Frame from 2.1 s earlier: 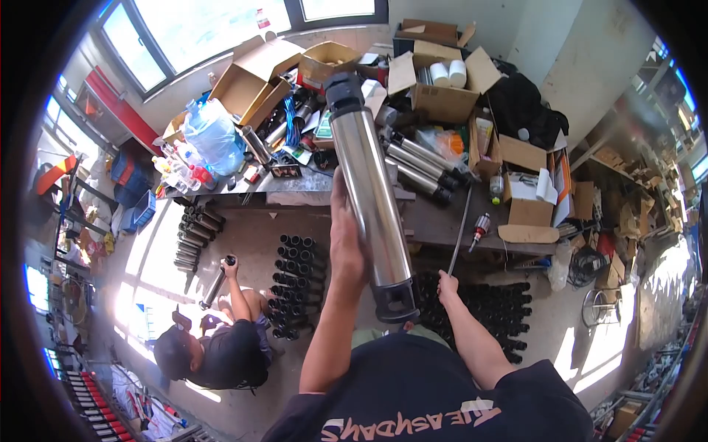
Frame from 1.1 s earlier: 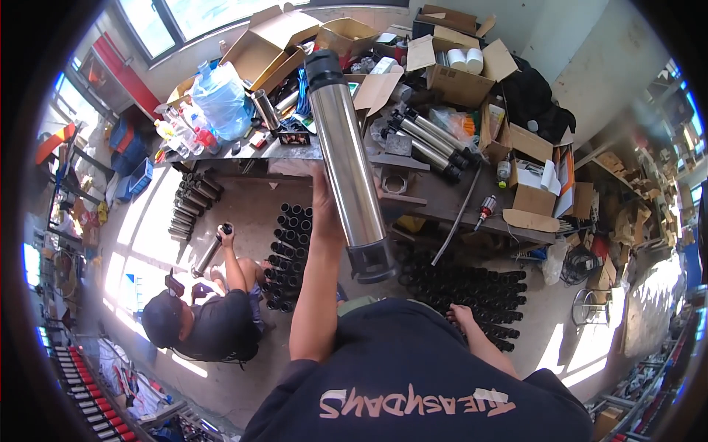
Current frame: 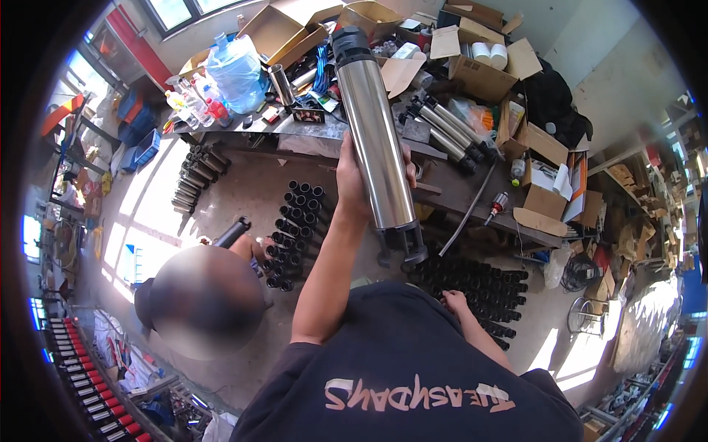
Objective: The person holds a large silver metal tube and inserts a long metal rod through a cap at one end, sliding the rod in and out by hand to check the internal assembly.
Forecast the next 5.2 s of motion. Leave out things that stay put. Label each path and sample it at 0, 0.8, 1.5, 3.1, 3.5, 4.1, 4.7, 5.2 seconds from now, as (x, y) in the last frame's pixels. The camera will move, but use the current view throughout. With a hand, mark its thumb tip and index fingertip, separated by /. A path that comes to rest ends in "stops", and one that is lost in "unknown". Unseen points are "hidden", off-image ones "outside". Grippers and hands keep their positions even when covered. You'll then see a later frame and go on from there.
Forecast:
steel tube with black end caps: (376, 146) (378, 186) (354, 176) (399, 253) (401, 267) hidden hidden hidden
steel tube with black end caps: hidden hidden hidden (289, 275) (289, 275) (296, 282) (272, 305) (395, 124)
long metal rod: (469, 210) (469, 210) (469, 210) (469, 210) (451, 219) (429, 228) (500, 197) (510, 232)
left hand: (345, 131)/(399, 138) (351, 168)/(390, 182) (333, 165)/(368, 173) unknown
right hand: (444, 290)/(443, 294) (444, 292)/(445, 294) (441, 284)/(440, 287) (400, 261)/(418, 256) (401, 275)/(414, 269) (490, 262)/(494, 263) (453, 242)/(449, 250) (464, 302)/(460, 316)

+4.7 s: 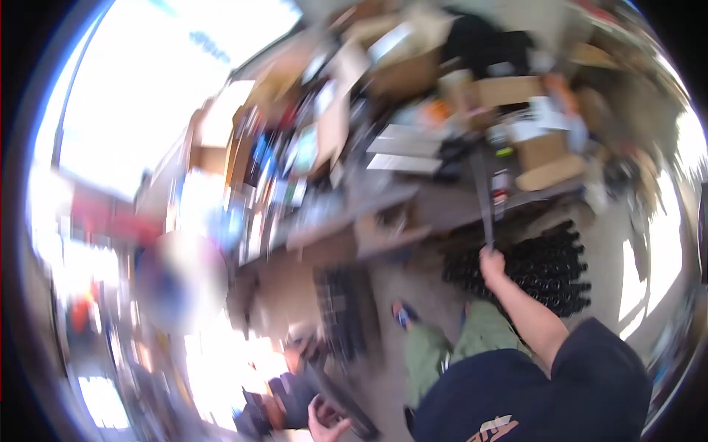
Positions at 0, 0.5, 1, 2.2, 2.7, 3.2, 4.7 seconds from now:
steel tube with black end caps: (337, 400) (343, 199) (358, 187) (354, 189) (361, 204) (354, 201) (354, 201)
long metal rod: (485, 201) (496, 282) (423, 289) (334, 263) (340, 148) (329, 172) (378, 228)
left hand: (343, 421)/(316, 400) (325, 172)/(316, 167) (360, 164)/(334, 160) (357, 177)/(338, 166) (363, 177)/(334, 173) (350, 230)/(347, 243) (268, 153)/(268, 171)
right hand: (480, 249)/(481, 257) (516, 306)/(519, 319) (509, 325)/(513, 336) (412, 352)/(407, 344) (265, 197)/(267, 199) (393, 47)/(395, 48) (467, 238)/(492, 240)

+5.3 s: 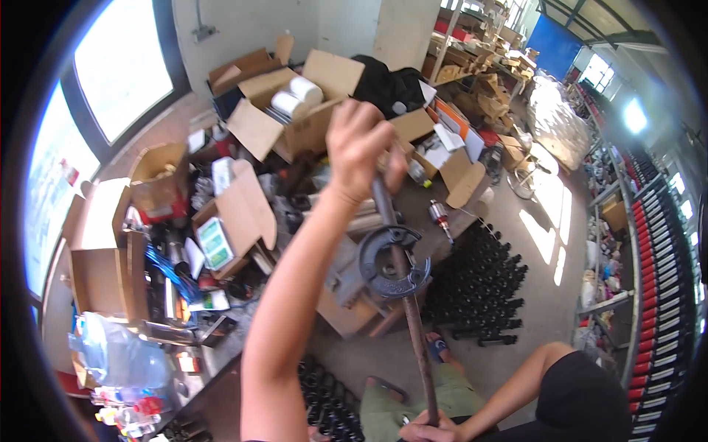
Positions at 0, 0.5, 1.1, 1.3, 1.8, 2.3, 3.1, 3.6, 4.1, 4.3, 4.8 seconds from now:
steel tube with black end caps: (389, 271) (389, 271) (389, 271) (389, 271) (389, 271) (377, 270) (448, 366) (483, 351) (487, 362) (477, 361) (452, 348)
long metal rod: (407, 293) (389, 313) (269, 285) (273, 283) (380, 205) (422, 226) (452, 248) (434, 245) (422, 248) stops
left hand: (398, 149)/(385, 139) outside/(394, 429) (312, 347)/(289, 363) (257, 297)/(243, 325) (256, 261)/(244, 265) (410, 293)/(418, 266) (424, 377)/(452, 355) (455, 371)/(482, 330) (461, 394)/(494, 328) (455, 409)/(475, 342) (425, 369)/(449, 328)
right hand: (410, 425)/(424, 441) (398, 210)/(417, 185) (363, 123)/(362, 111) (453, 160)/(449, 143) (491, 185)/(489, 170) (475, 187)/(473, 186) (459, 293)/(465, 303) (438, 274)/(431, 282) (482, 309)/(484, 311) (473, 307)/(472, 308) (474, 310)/(475, 311)

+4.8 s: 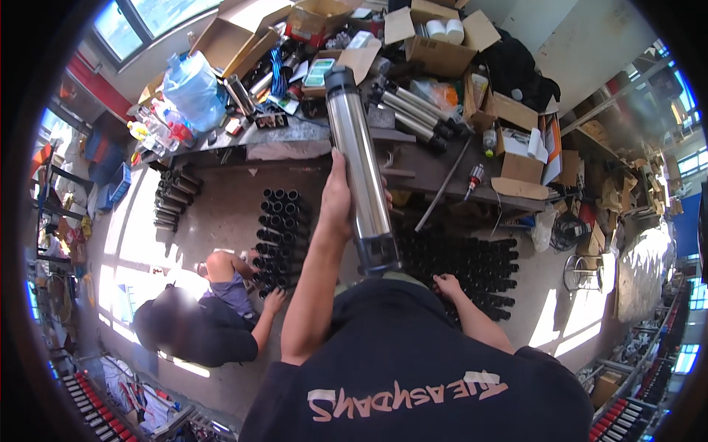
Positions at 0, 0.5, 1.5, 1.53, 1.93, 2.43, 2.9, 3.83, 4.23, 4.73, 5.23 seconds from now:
steel tube with black end caps: (361, 171) (340, 154) (321, 161) (321, 161) (302, 167) (304, 171) (346, 266) (376, 227) hidden hidden hidden
steel tube with black end caps: hidden hidden hidden hidden hidden hidden hidden (305, 292) (292, 251) (360, 109) (386, 110)
long metal rod: (445, 183) (445, 183) (445, 183) (445, 183) (445, 183) (445, 183) (445, 183) (445, 183) (445, 183) (463, 197) (449, 209)
left hand: (332, 153)/(374, 167) (310, 151)/(357, 157) (287, 156)/(339, 160) (286, 155)/(338, 160) (282, 160)/(327, 141) (326, 201)/(316, 182) (336, 286)/(327, 277) (303, 298)/(303, 307) (318, 299)/(302, 273) (361, 76)/(350, 73) (402, 111)/(399, 90)
right hand: (434, 275)/(435, 279) (417, 260)/(417, 263) (429, 287)/(433, 291) (428, 284)/(431, 288) (417, 269)/(420, 273) (415, 222)/(415, 218) (357, 266)/(360, 253) (379, 225)/(392, 225) (439, 218)/(426, 226) (454, 250)/(454, 266) (455, 281)/(458, 293)

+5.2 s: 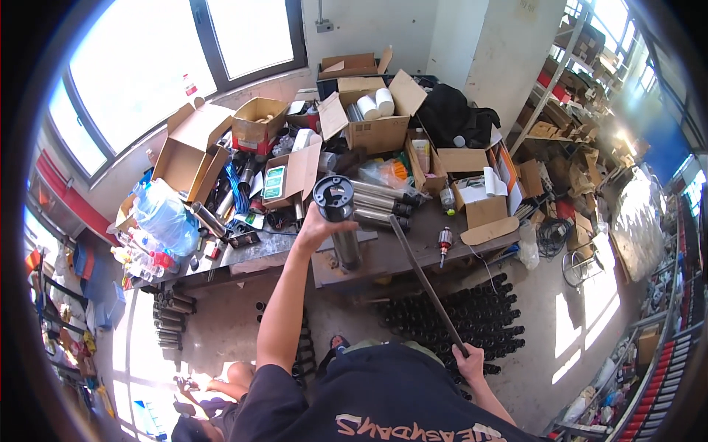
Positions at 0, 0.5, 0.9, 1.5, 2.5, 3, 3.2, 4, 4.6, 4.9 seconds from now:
long metal rod: (428, 285) (427, 257) (321, 267) (399, 163) (366, 236) (287, 272) (311, 253) (271, 223) (357, 189) (364, 199)
left hand: (355, 223)/(348, 201) (364, 228)/(356, 207) (354, 240)/(328, 239) (357, 237)/(370, 247) (269, 184)/(265, 190) (340, 150)/(344, 128) (290, 256)/(298, 263) (272, 233)/(255, 236) (281, 207)/(267, 202) (282, 189)/(266, 182)
right hand: (455, 345)/(461, 353) (484, 299)/(493, 297) (398, 362)/(389, 356) (361, 110)/(362, 107) (429, 268)/(446, 268) (265, 335)/(262, 343) (300, 294)/(304, 283) (394, 129)/(397, 120) (448, 175)/(452, 163) (457, 222)/(466, 211)

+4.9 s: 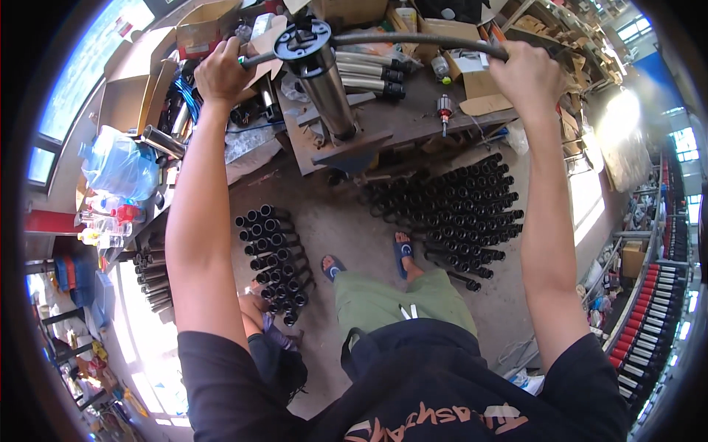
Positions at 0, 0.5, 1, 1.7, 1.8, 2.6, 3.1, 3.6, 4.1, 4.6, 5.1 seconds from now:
steel tube with black end caps: (323, 86) (332, 108) (367, 89) (313, 172) (310, 164) (301, 167) (290, 177) (303, 197) (362, 254) (383, 222) hidden
steel tube with black end caps: hidden hidden hidden hidden hidden hidden hidden hidden (304, 315) (319, 303) (330, 276)
long metal rod: (371, 39) (441, 87) (437, 141) (424, 129) (425, 129) (417, 136) (417, 136) (417, 136) (417, 136) (417, 136) (424, 130)
left hand: (251, 57)/(230, 54) (315, 84)/(343, 80) (345, 110)/(386, 80) (267, 174)/(337, 149) (266, 171)/(339, 140) (256, 182)/(316, 149) (242, 190)/(311, 161) (344, 225)/(317, 207) (322, 310)/(307, 317) (325, 311)/(327, 319) (359, 291)/(324, 259)
right hand: (489, 69)/(495, 60) (525, 120)/(527, 122) (445, 204)/(447, 215) (417, 170)/(419, 181) (415, 163)/(417, 172) (457, 214)/(458, 225) (418, 212)/(422, 216) (369, 178)/(358, 159) (373, 252)/(377, 239) (390, 226)/(401, 214) (423, 158)/(412, 169)

